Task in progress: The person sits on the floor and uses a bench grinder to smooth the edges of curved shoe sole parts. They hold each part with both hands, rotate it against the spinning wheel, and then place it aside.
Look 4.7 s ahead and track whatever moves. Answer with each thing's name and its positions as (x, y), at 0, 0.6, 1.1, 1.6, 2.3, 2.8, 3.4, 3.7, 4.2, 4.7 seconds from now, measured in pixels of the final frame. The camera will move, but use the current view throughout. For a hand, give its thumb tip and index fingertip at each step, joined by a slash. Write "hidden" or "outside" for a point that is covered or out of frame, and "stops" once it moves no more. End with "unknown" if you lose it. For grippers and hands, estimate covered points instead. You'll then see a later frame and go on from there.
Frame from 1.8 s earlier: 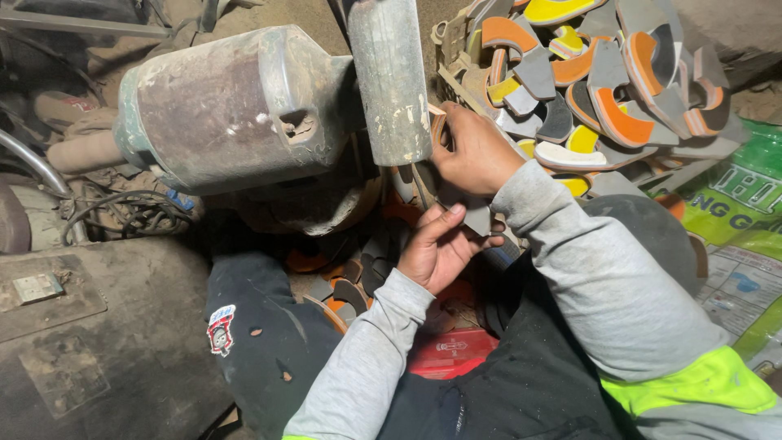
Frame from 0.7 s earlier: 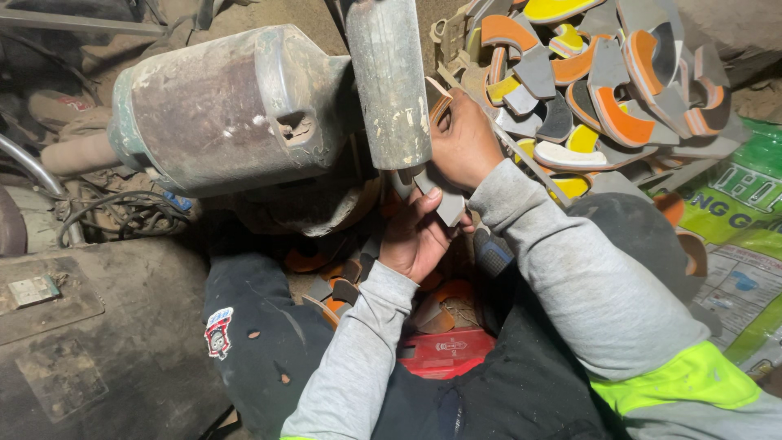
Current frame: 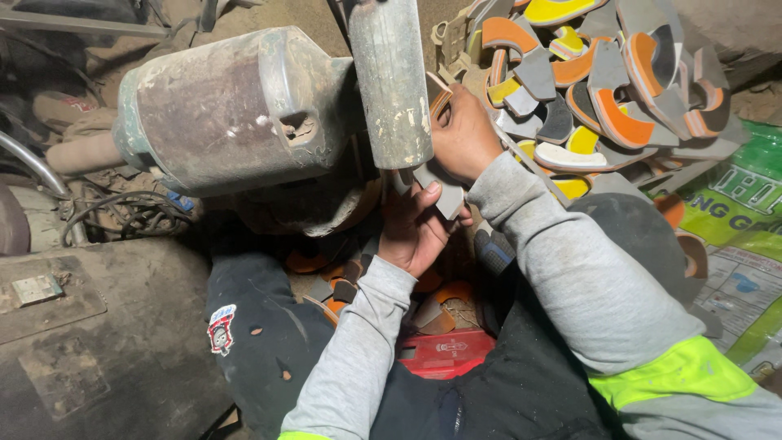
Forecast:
curved gray and orange layered sole piece: (429, 169) (460, 205) (441, 202) (444, 165) (436, 168) (442, 154) (435, 181) (433, 173) (435, 163) (472, 196)
left hand: (433, 190)/(440, 176) (491, 243)/(496, 231) (449, 241)/(441, 228) (522, 226)/(534, 206) (521, 221)/(535, 200) (501, 228)/(516, 205) (463, 215)/(476, 200) (451, 202)/(461, 184) (446, 182)/(456, 170) (529, 217)/(543, 212)
right hand: (415, 117)/(437, 109) (459, 197)/(460, 193) (461, 209)/(455, 199) (448, 179)/(449, 141) (446, 177)/(451, 152) (433, 164)/(440, 133) (432, 132)/(444, 124) (430, 116)/(442, 119) (428, 95)/(436, 99) (445, 175)/(458, 176)

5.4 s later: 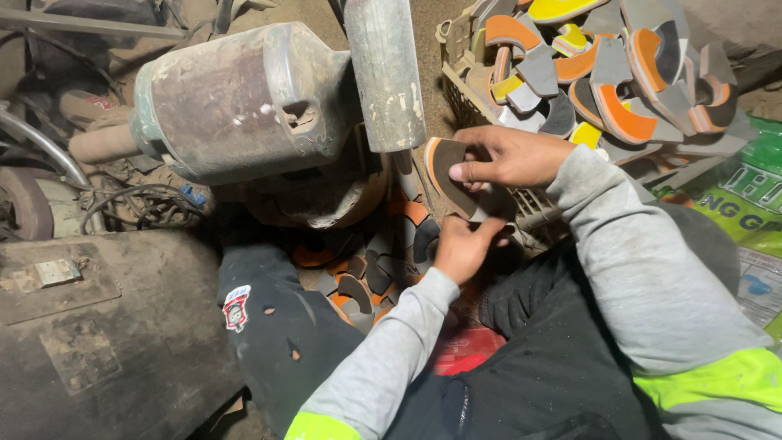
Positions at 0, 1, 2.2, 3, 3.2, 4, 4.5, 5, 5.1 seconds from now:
curved gray and orange layered sole piece: (457, 187) (440, 164) (439, 156) (457, 167) (483, 212) (405, 232) (417, 233) (435, 246) (440, 253)
left hand: (499, 220)/(499, 210) (565, 191)/(563, 160) (452, 183)/(459, 181) (492, 195)/(496, 197) (557, 221)/(559, 223) (389, 268)/(379, 255) (429, 279)/(411, 242) (430, 284)/(448, 270) (428, 285)/(456, 270)
right hand: (452, 177)/(447, 165) (457, 173)/(460, 140) (422, 117)/(448, 107) (431, 139)/(452, 124) (469, 203)/(455, 162) (462, 255)/(460, 239) (468, 255)/(458, 236) (463, 261)/(454, 243) (461, 253)/(461, 235)

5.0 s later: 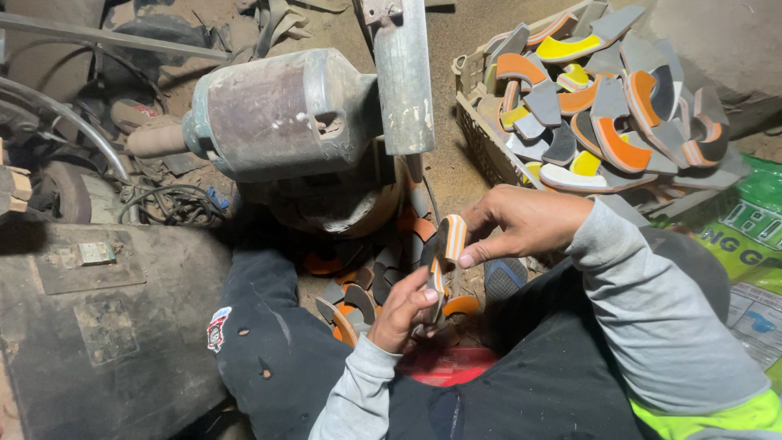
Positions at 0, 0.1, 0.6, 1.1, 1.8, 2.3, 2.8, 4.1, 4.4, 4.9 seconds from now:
curved gray and orange layered sole piece: (440, 254) (444, 262) (446, 219) (441, 187) (437, 179) (436, 176) (431, 181) (423, 202) (436, 186) (436, 177)
left hand: (433, 291)/(451, 280) (431, 290)/(459, 280) (454, 257)/(435, 258) (432, 225)/(427, 220) (430, 216)/(429, 212) (429, 214)/(427, 210) (418, 219)/(418, 205) (393, 242)/(391, 231) (427, 222)/(420, 207) (431, 215)/(423, 202)
right hand: (465, 267)/(458, 253) (464, 260)/(465, 246) (471, 217)/(485, 191) (457, 187)/(461, 141) (451, 173)/(462, 125) (449, 171)/(461, 124) (443, 176)/(455, 133) (437, 204)/(442, 180) (452, 180)/(465, 138) (450, 170)/(469, 129)

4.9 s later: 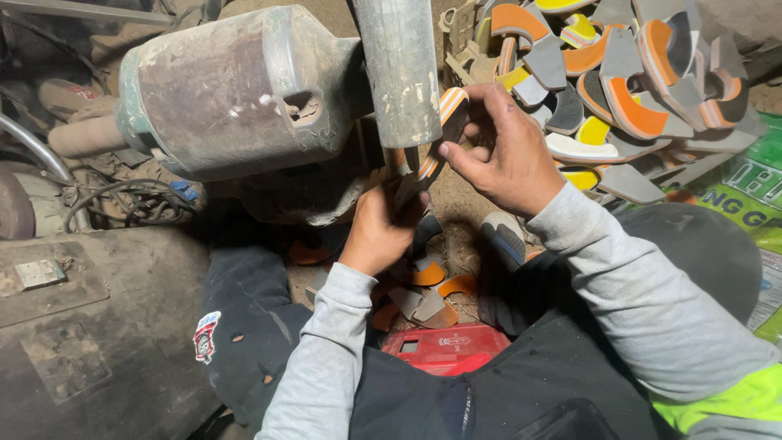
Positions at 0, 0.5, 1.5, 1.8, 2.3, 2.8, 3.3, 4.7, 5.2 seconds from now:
curved gray and orange layered sole piece: (429, 156) (429, 157) (409, 180) (407, 183) (403, 185) (409, 192) (436, 185) (431, 162) (416, 177)
left hand: (425, 199)/(415, 185) (426, 198)/(415, 186) (383, 209)/(382, 214) (386, 215)/(386, 211) (381, 219)/(375, 223) (386, 229)/(385, 216) (454, 245)/(415, 216) (386, 181)/(400, 173) (370, 182)/(384, 176)
right hand: (445, 149)/(464, 100) (444, 147)/(463, 97) (427, 170)/(444, 142) (423, 177)/(439, 152) (420, 181)/(434, 158) (427, 190)/(434, 170) (466, 184)/(454, 132) (451, 112)/(458, 110) (444, 127)/(452, 131)

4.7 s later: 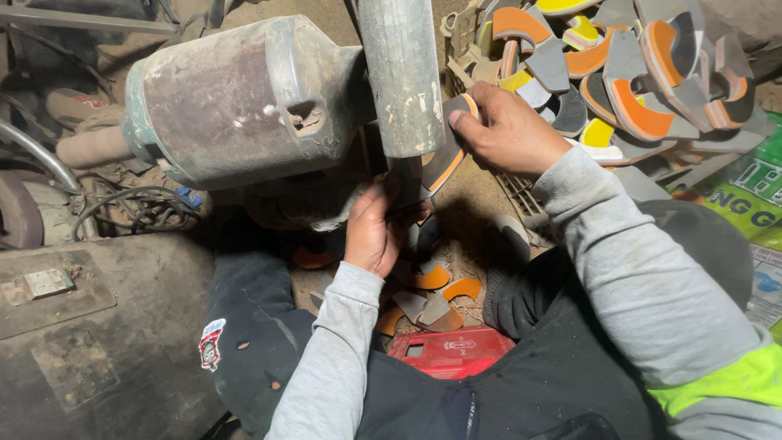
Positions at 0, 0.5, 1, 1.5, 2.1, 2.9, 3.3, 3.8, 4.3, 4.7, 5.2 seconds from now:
curved gray and orange layered sole piece: (434, 166) (419, 181) (407, 196) (404, 205) (433, 169) (427, 173) (416, 183) (406, 196) (401, 210) (435, 175) (431, 172)
left hand: (390, 185)/(403, 177) (374, 187)/(387, 180) (363, 195)/(377, 195) (372, 216)/(372, 202) (390, 190)/(411, 181) (385, 192)/(404, 182) (374, 191)/(393, 184) (359, 195)/(374, 194) (358, 206)/(363, 191) (393, 200)/(407, 188) (391, 190)/(411, 183)
right hand: (454, 117)/(460, 114) (446, 132)/(455, 135) (434, 160)/(451, 156) (450, 186)/(447, 176) (451, 109)/(469, 114) (451, 109)/(471, 114) (450, 126)/(469, 128) (439, 158)/(466, 159) (449, 198)/(457, 194) (457, 132)/(467, 140) (452, 116)/(464, 116)

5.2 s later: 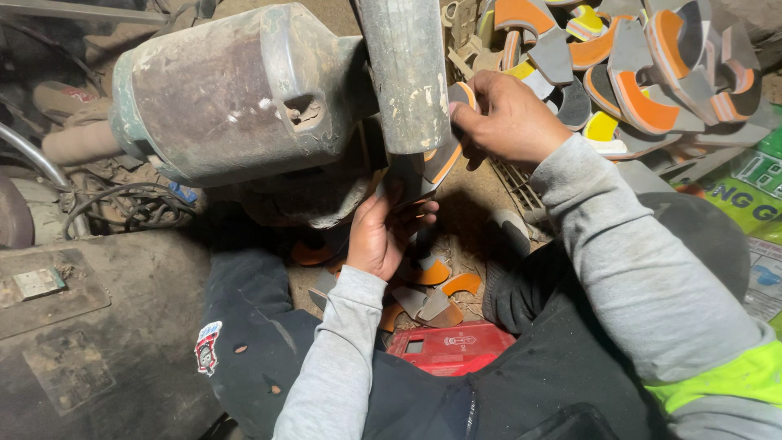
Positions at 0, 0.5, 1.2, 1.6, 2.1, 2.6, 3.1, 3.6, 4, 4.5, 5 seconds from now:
curved gray and orange layered sole piece: (431, 166) (429, 167) (427, 170) (416, 180) (406, 191) (393, 209) (412, 188) (410, 197) (403, 210) (431, 165) (406, 195)
left hand: (390, 186)/(411, 178) (387, 187)/(407, 178) (385, 185)/(403, 176) (374, 186)/(387, 178) (362, 191)/(373, 187) (352, 205)/(361, 194) (374, 195)/(389, 191) (371, 205)/(384, 198) (370, 212)/(375, 195) (396, 193)/(407, 175) (367, 201)/(380, 188)
right hand: (453, 109)/(464, 109) (454, 111)/(464, 109) (453, 112)/(462, 115) (437, 126)/(449, 136) (436, 156)/(453, 155) (443, 196)/(457, 201) (455, 141)/(464, 152) (444, 156)/(460, 166) (457, 177)/(465, 178) (467, 108)/(476, 99) (448, 153)/(461, 150)

